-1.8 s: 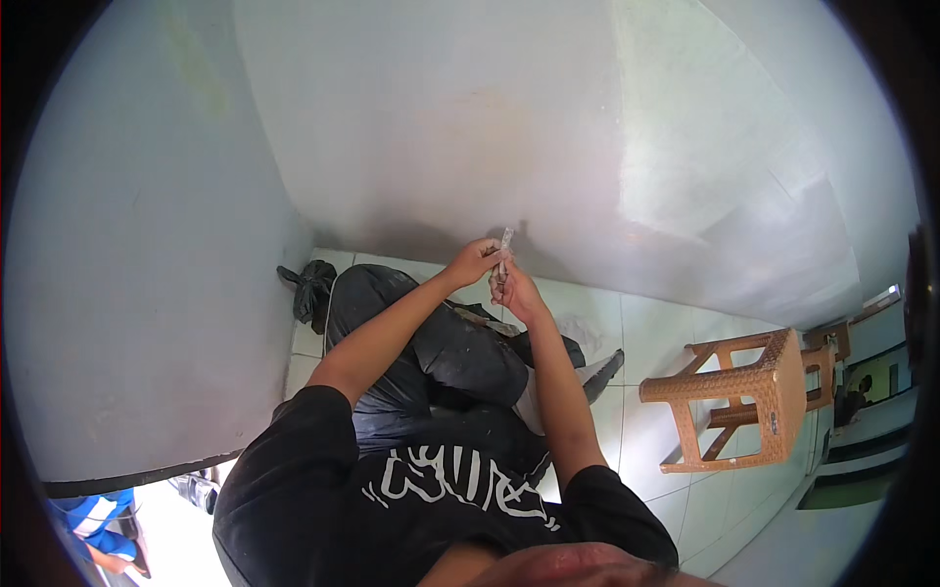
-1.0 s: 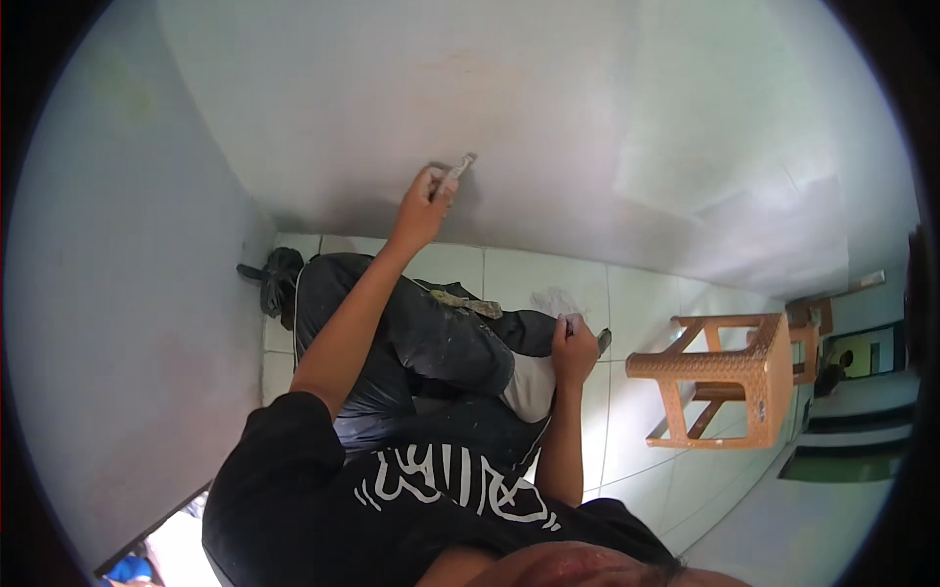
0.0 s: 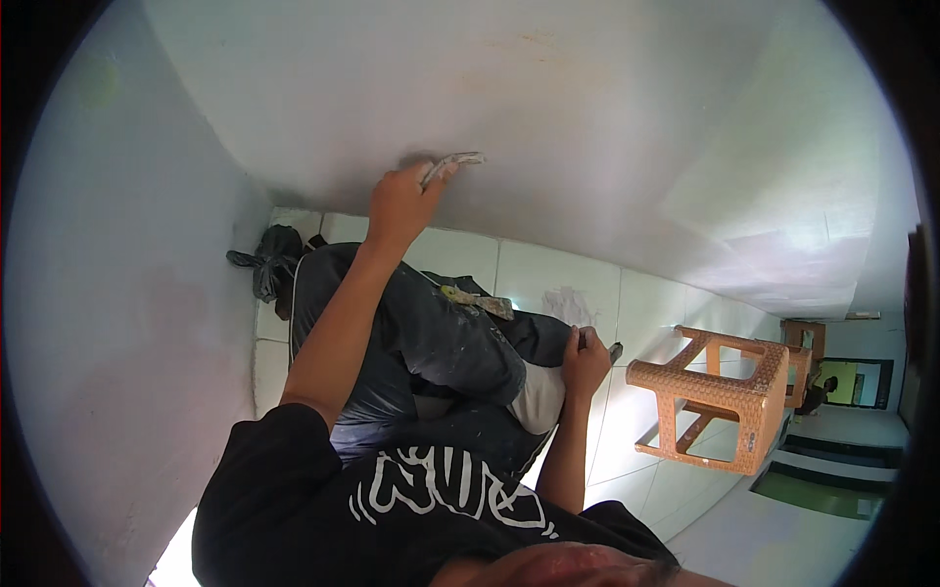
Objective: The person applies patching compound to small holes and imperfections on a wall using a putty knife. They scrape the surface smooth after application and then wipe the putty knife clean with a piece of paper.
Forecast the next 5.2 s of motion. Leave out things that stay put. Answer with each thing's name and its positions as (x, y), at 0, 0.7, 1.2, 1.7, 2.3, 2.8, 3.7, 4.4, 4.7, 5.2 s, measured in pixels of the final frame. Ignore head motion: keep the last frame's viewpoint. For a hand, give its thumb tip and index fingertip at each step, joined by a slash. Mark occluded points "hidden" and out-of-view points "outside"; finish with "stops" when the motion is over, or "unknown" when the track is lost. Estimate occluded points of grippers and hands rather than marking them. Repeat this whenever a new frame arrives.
folded piece of grey sandpaper: (451, 161) (449, 169) (452, 156) (447, 140) (466, 157) (490, 176) (462, 183) (457, 181) (458, 161) (457, 174)
left hand: (451, 171)/(422, 188) (447, 168)/(423, 188) (456, 162)/(432, 176) (443, 152)/(432, 167) (456, 163)/(441, 176) (489, 191)/(491, 196) (460, 176)/(440, 186) (459, 174)/(437, 189) (459, 168)/(442, 184) (459, 176)/(437, 184)
right hand: (576, 327)/(579, 339) (576, 326)/(579, 337) (571, 326)/(578, 336) (566, 324)/(576, 331) (535, 290)/(539, 301) stops

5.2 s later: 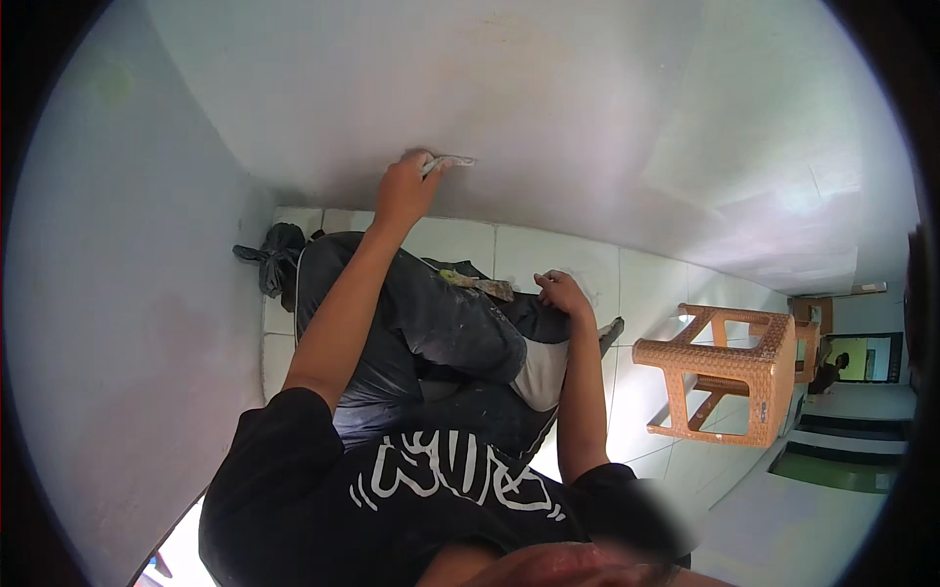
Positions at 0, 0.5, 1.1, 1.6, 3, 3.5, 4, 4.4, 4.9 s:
folded piece of grey sandpaper: (446, 161) (446, 149) (441, 163) (440, 160) (438, 165) (427, 176) (426, 173) stops
left hand: (448, 163)/(430, 173) (447, 155)/(428, 163) (442, 162)/(422, 168) (442, 159)/(420, 168) (435, 164)/(423, 181) (423, 176)/(412, 194) (418, 172)/(409, 188) (418, 172)/(407, 192) (420, 165)/(414, 186)

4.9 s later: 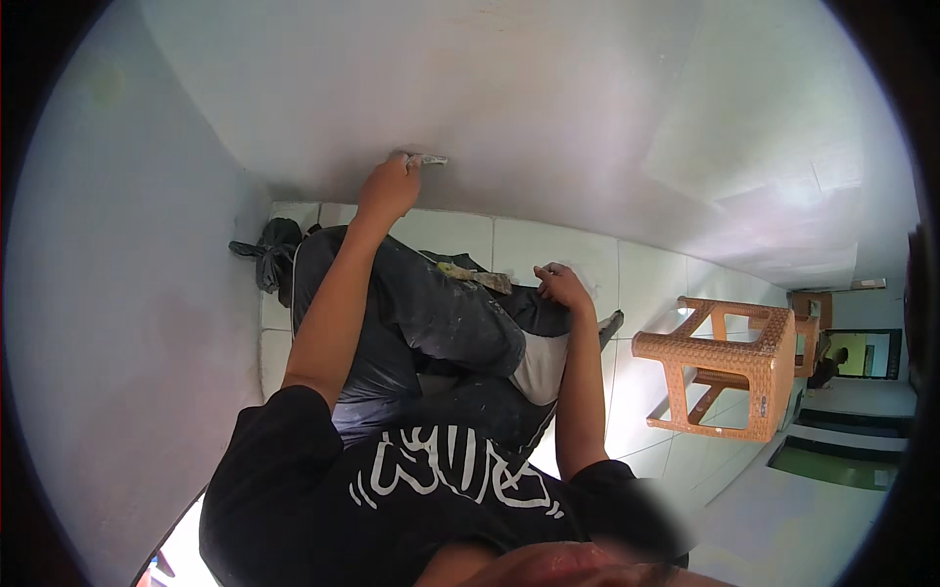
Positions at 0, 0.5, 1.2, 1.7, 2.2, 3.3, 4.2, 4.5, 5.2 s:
folded piece of grey sandpaper: (426, 160) (438, 144) (439, 154) (435, 150) (443, 163) (477, 204) (572, 175) (564, 175) (578, 175)
left hand: (416, 157)/(410, 178) (427, 147)/(417, 164) (431, 156)/(414, 176) (432, 143)/(410, 165) (441, 157)/(420, 177) (463, 218)/(463, 217) (459, 235)/(444, 229) (453, 239)/(438, 233) (458, 235)/(435, 231)
right hand: (534, 267)/(538, 277) (535, 267)/(538, 277) (534, 267)/(537, 277) (535, 267)/(538, 277) (535, 267)/(538, 277) (471, 206)/(463, 220) (563, 175)/(558, 188) (551, 176)/(548, 190) (566, 175)/(564, 200)

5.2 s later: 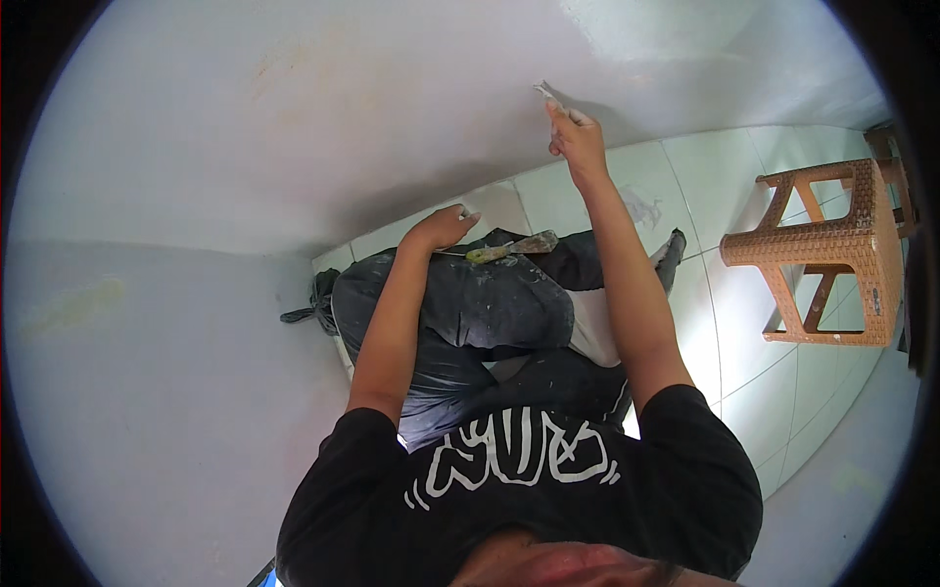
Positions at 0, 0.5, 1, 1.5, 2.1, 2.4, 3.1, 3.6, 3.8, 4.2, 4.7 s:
folded piece of grey sandpaper: (554, 100) (532, 128) (549, 104) (528, 125) (540, 114) (542, 110) (561, 110) (552, 121) (566, 110) (565, 117) (577, 103)
right hand: (540, 107)/(555, 133) (527, 124)/(549, 148) (534, 114)/(552, 144) (525, 122)/(554, 152) (529, 112)/(548, 145) (531, 110)/(545, 141) (549, 109)/(571, 140) (548, 119)/(578, 143) (556, 109)/(581, 139) (562, 111)/(585, 141) (567, 106)/(585, 138)

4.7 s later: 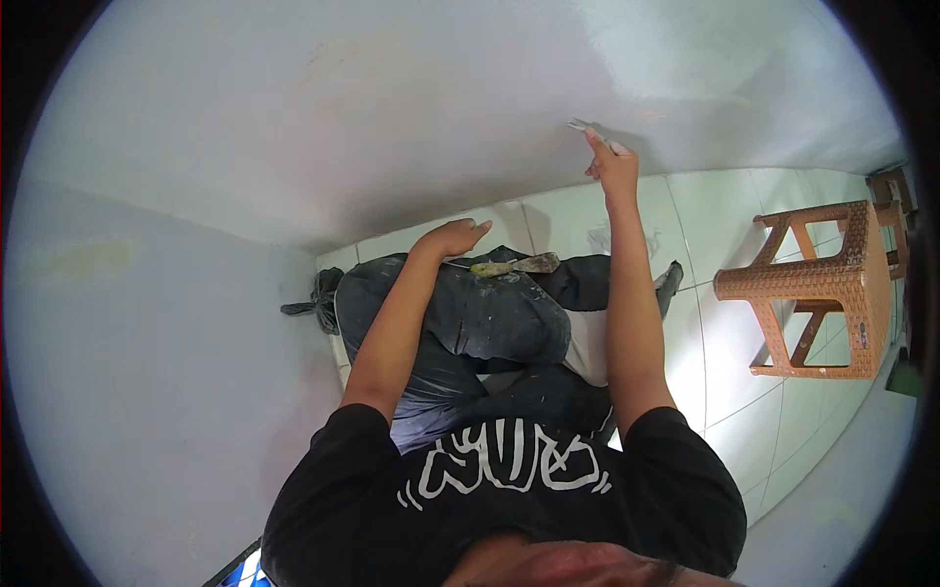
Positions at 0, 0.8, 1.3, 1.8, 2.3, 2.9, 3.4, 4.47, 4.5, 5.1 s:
folded piece of grey sandpaper: (592, 132) (569, 147) (574, 131) (557, 139) (565, 134) (559, 136) (558, 137) (564, 131) (564, 132) (558, 141)
right hand: (582, 134)/(596, 167) (567, 142)/(588, 171) (562, 134)/(580, 166) (556, 135)/(573, 166) stops

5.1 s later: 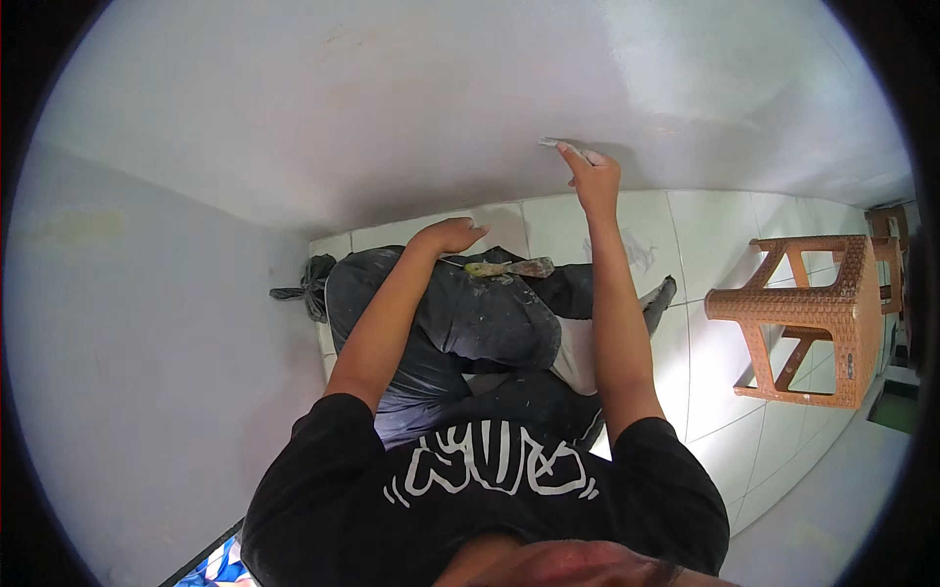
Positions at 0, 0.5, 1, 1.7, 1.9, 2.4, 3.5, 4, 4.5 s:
folded piece of grey sandpaper: (564, 147) (559, 147) (564, 140) (551, 154) (561, 138) (492, 190) (473, 201) (475, 200) (486, 209)
left hand: (490, 226)/(467, 233) (491, 227)/(467, 231) (491, 226)/(467, 230) (492, 227)/(469, 228) (492, 227)/(469, 228) (497, 203)/(492, 209) (485, 203)/(479, 203) (485, 198)/(480, 201) (490, 207)/(485, 208)
right hand: (565, 141)/(576, 174) (560, 143)/(575, 176) (555, 145)/(570, 176) (551, 148)/(569, 178) (549, 148)/(563, 175) (497, 187)/(525, 212) (499, 203)/(512, 214) (489, 205)/(520, 202) (493, 206)/(497, 205)

